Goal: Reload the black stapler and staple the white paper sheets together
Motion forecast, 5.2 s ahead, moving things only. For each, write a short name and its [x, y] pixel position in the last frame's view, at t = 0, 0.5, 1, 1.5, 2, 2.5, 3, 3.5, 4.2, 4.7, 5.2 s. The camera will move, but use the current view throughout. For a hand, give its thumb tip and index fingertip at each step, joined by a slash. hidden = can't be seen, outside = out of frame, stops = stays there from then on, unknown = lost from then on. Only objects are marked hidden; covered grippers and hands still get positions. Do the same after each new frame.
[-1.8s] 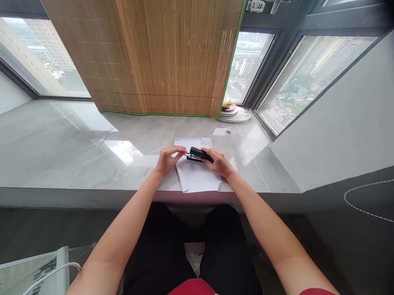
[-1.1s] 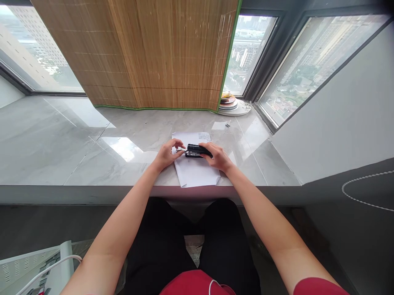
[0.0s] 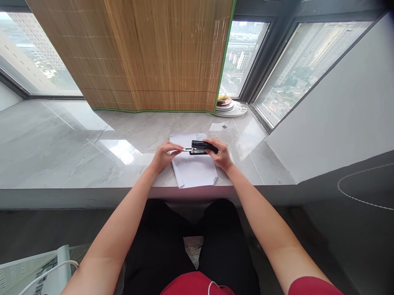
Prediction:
black stapler: [203, 147] [194, 161] [201, 150] [224, 136] [223, 135] [215, 137] stops
left hand: [183, 151]/[184, 150] [189, 165]/[187, 152] [179, 145]/[177, 140] [193, 134]/[192, 135] [191, 132]/[193, 132] [202, 143]/[206, 141] [203, 149]/[210, 146] stops
right hand: [206, 149]/[202, 142] [197, 162]/[192, 156] [202, 151]/[201, 144] [226, 136]/[227, 128] [221, 135]/[217, 130] [210, 134]/[204, 132] [211, 133]/[205, 131] [211, 133]/[205, 132] stops

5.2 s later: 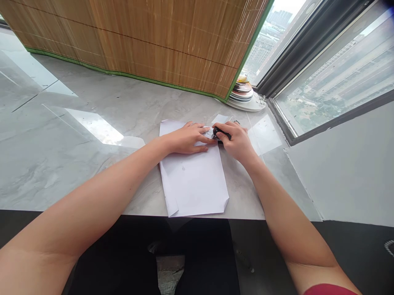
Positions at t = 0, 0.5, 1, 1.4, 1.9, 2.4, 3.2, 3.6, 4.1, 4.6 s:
black stapler: [220, 134] [220, 134] [229, 128] [233, 121] [196, 145] [196, 144] [238, 151] [236, 150] [213, 144] [130, 139]
white paper sheets: [193, 169] [193, 169] [193, 169] [193, 169] [193, 169] [193, 169] [231, 171] [227, 168] [203, 163] [120, 163]
left hand: [207, 149]/[216, 146] [207, 149]/[213, 148] [206, 150]/[214, 144] [209, 139]/[213, 129] [168, 81]/[159, 106] [164, 78]/[159, 105] [156, 74]/[148, 104] [158, 78]/[151, 102] [125, 70]/[126, 105] [56, 127]/[52, 133]
right hand: [218, 131]/[210, 131] [214, 134]/[208, 137] [228, 131]/[227, 118] [231, 121]/[236, 120] [204, 134]/[204, 135] [234, 119]/[238, 131] [252, 146]/[245, 139] [255, 142]/[255, 150] [206, 123]/[211, 116] [120, 115]/[127, 112]

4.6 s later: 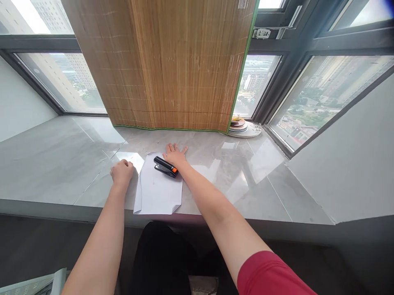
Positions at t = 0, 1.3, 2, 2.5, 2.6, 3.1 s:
black stapler: [166, 167] [166, 165] [165, 164] [195, 166] [202, 169] [217, 165]
white paper sheets: [159, 184] [160, 179] [159, 178] [193, 181] [197, 186] [204, 177]
left hand: [132, 164]/[131, 167] [131, 163]/[130, 164] [129, 173]/[129, 166] [132, 175]/[131, 167] [140, 173]/[144, 165] [190, 179]/[191, 171]
right hand: [162, 153]/[165, 150] [227, 155]/[227, 158] [171, 168]/[176, 160] [195, 176]/[199, 176] [202, 176]/[206, 177] [218, 175]/[219, 169]

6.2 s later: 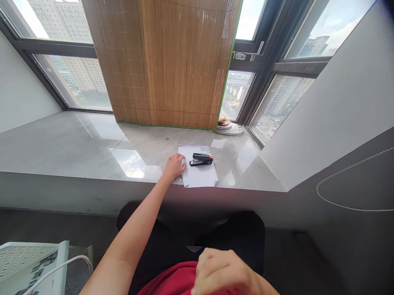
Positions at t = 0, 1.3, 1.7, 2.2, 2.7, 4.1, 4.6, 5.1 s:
black stapler: [201, 160] [196, 154] [184, 159] [196, 160] stops
strip of staples: hidden hidden hidden [172, 162] [181, 162] hidden hidden hidden
left hand: [183, 164]/[186, 160] [164, 149]/[172, 146] [166, 152]/[173, 150] [168, 155]/[174, 152] [176, 149]/[186, 148] [168, 146]/[166, 144] [165, 153]/[170, 154] [165, 154]/[168, 156]
right hand: [218, 289]/[199, 267] [198, 157]/[196, 153] [187, 165]/[180, 165] [198, 160]/[199, 157] [184, 162]/[180, 163] [225, 159]/[224, 162] [225, 159]/[224, 163] [206, 153]/[208, 160]

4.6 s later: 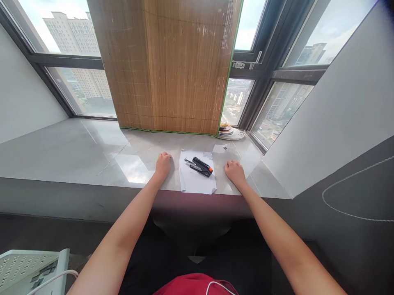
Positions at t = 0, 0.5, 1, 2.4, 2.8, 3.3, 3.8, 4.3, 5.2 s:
strip of staples: hidden hidden hidden [181, 155] [188, 163] [191, 166] hidden hidden hidden
left hand: [168, 159]/[172, 160] [167, 160]/[170, 162] [165, 163]/[165, 164] [182, 157]/[181, 155] [189, 164]/[189, 162] [192, 168]/[191, 167] [190, 165]/[191, 164] [192, 172]/[194, 161] [192, 167]/[190, 162]
right hand: [228, 165]/[226, 169] [209, 159]/[210, 166] [198, 169]/[199, 165] [199, 168]/[200, 165] [201, 169]/[198, 163] [202, 169]/[199, 163] [205, 166]/[203, 160] [203, 171]/[201, 165] [207, 166]/[207, 160]

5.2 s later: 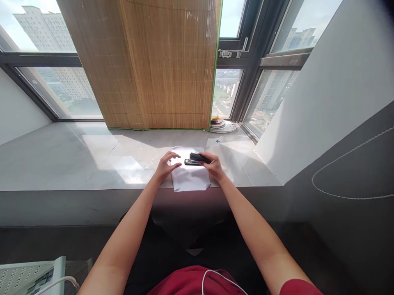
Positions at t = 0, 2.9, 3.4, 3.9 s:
black stapler: [197, 160] [217, 153] [213, 153] [213, 154]
left hand: [183, 163]/[181, 158] [203, 165]/[210, 161] [206, 166]/[212, 160] [206, 166]/[212, 161]

